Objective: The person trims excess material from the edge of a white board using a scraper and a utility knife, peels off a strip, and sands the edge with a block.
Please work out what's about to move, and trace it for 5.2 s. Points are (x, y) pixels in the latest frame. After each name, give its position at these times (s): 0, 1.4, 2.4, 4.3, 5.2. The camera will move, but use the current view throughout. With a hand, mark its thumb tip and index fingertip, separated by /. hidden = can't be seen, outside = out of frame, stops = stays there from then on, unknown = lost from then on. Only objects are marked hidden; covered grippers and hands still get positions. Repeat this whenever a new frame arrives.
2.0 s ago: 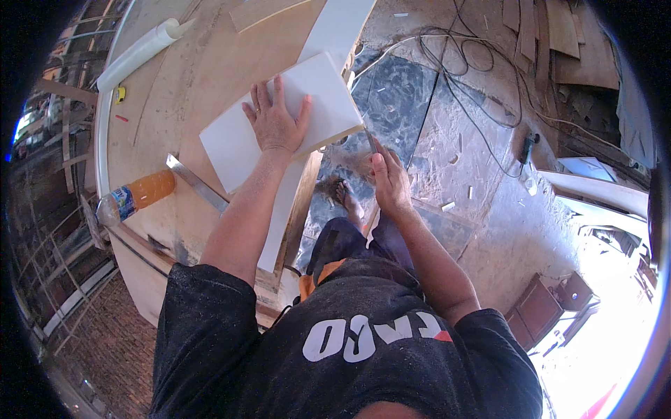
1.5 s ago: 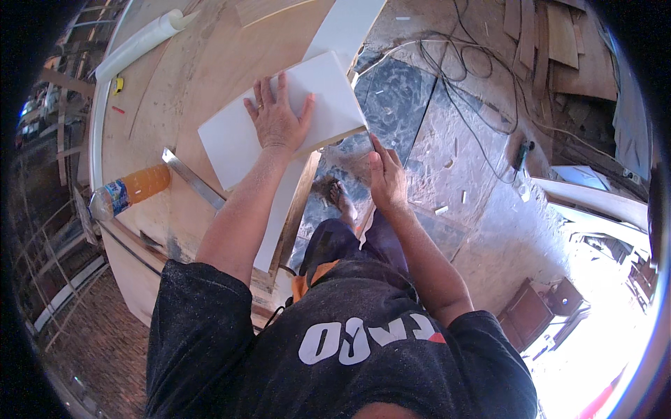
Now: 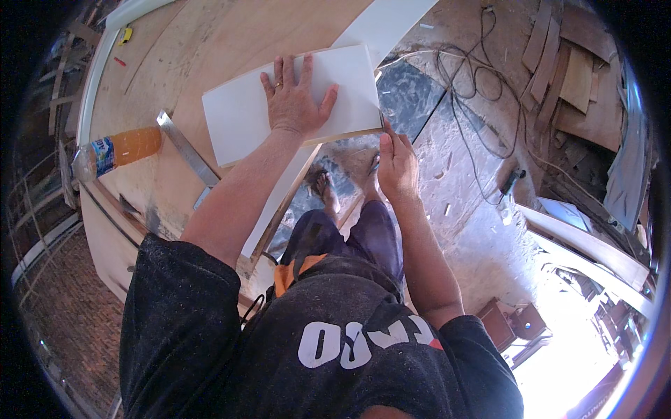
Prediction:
white laminated board: (292, 105) (290, 106) (288, 104) (255, 69) (289, 94)
flat metal scraper blade: (385, 128) (383, 98) (375, 61) (431, 174) (373, 161)
left hand: (333, 88)/(305, 54) (336, 88)/(309, 55) (338, 88)/(309, 55) (220, 82)/(227, 81) (266, 93)/(257, 87)
right hand: (385, 135)/(385, 120) (378, 109)/(384, 104) (370, 71)/(378, 73) (426, 147)/(426, 142) (354, 147)/(358, 137)

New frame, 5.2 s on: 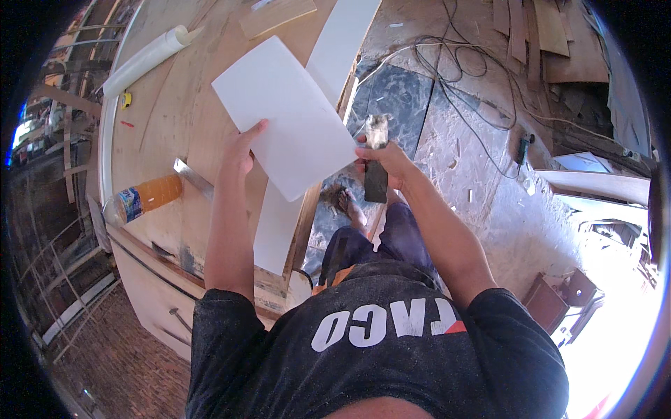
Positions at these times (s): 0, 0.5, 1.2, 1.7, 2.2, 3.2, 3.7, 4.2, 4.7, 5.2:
white laminated board: (285, 117) (314, 111) (313, 110) (320, 116) (312, 121) (319, 111) (319, 114) (318, 114) stops
flat metal scraper blade: (376, 159) (374, 187) (378, 191) (395, 239) (390, 269) (356, 183) (351, 183) (348, 181) (348, 178) (347, 173)
left hand: (266, 122)/(258, 120) (298, 104)/(277, 96) (343, 160)/(320, 113) (333, 163)/(316, 116) (364, 258)/(375, 241) (336, 167)/(331, 108) (336, 167)/(330, 107) unknown
right hand: (355, 150)/(358, 141) (355, 176)/(358, 166) (376, 166)/(370, 162) (389, 236)/(385, 223) (381, 272)/(376, 256) (347, 189)/(361, 163) (343, 188)/(354, 167) (340, 186)/(350, 169) (340, 182)/(351, 168) (340, 176)/(353, 166)

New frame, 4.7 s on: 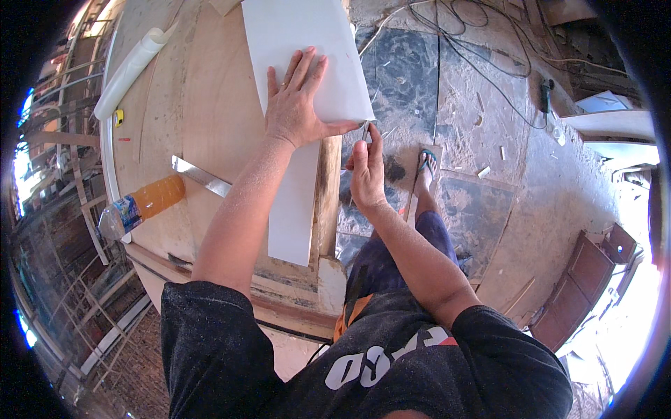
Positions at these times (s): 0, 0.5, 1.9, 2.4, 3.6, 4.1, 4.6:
flat metal scraper blade: (366, 137) (364, 131) (375, 136) (375, 134) (359, 148) (362, 113) (368, 65)
left hand: (350, 125)/(325, 56) (353, 123)/(322, 54) (330, 99)/(313, 59) (333, 100)/(317, 59) (333, 74)/(304, 45) stops
right hand: (357, 142)/(368, 127) (355, 133)/(370, 124) (372, 146)/(374, 122) (373, 140)/(373, 120) (355, 145)/(363, 126) (358, 119)/(357, 105) (362, 67)/(366, 53)

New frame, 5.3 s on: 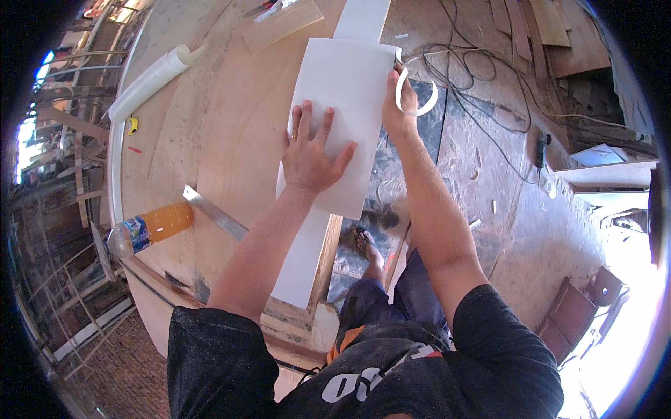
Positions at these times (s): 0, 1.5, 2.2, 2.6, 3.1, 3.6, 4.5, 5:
white laminated board: (338, 124) (308, 137) (319, 136) (317, 136) (313, 136) (316, 135) (319, 137) (352, 123)
flat metal scraper blade: (399, 73) (415, 193) (407, 180) (405, 164) (402, 121) (411, 85) (401, 196) (410, 199)
left hand: (350, 145)/(329, 110) (332, 122)/(294, 95) (347, 124)/(307, 93) unknown
right hand: (393, 71)/(395, 62) (415, 200)/(410, 181) (406, 187)/(403, 168) (405, 174)/(403, 160) (396, 125)/(390, 117) (400, 78)/(396, 75) (385, 197)/(389, 191) (396, 188)/(394, 183)

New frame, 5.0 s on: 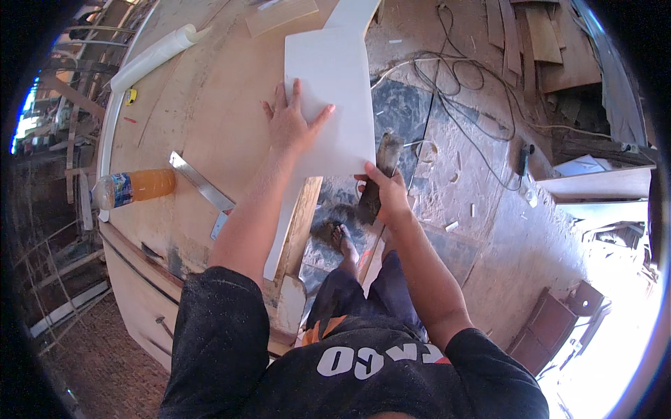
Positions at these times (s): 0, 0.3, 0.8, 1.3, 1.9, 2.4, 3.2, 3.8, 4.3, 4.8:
white laminated board: (329, 103) (330, 98) (328, 98) (329, 100) (329, 99) (328, 96) (339, 100) (338, 100) (314, 111) (305, 121)
flat metal scraper blade: (380, 176) (373, 171) (365, 188) (365, 187) (368, 156) (371, 95) (387, 80) (397, 98) (351, 158) (403, 145)
left hand: (330, 109)/(294, 80) (331, 102)/(296, 69) (327, 101)/(296, 69) (330, 102)/(297, 70) (330, 104)/(298, 71) (331, 104)/(298, 73) (335, 116)/(311, 75) (335, 115)/(311, 75) (315, 98)/(283, 76) (318, 106)/(285, 85)
right hand: (366, 163)/(365, 162) (366, 154)/(356, 157) (362, 194)/(367, 175) (364, 192)/(367, 176) (364, 160)/(366, 151) (364, 89)/(369, 86) (383, 68)/(383, 65) (384, 74)/(387, 86) (342, 134)/(356, 137) (387, 126)/(397, 123)

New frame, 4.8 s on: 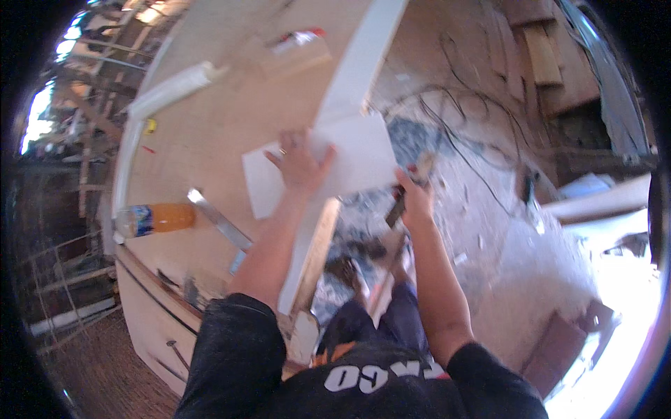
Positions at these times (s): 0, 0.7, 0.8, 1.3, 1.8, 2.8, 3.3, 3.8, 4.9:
flat metal scraper blade: (411, 189) (418, 238) (414, 234) (402, 210) (395, 203) (401, 204) (397, 178) (388, 138) (389, 173)
right hand: (397, 171)/(406, 167) (430, 219)/(407, 233) (425, 217)/(404, 231) (404, 221)/(403, 205) (396, 212)/(396, 195) (400, 211)/(402, 195) (394, 184)/(396, 171) (386, 138)/(383, 135) (392, 183)/(391, 167)

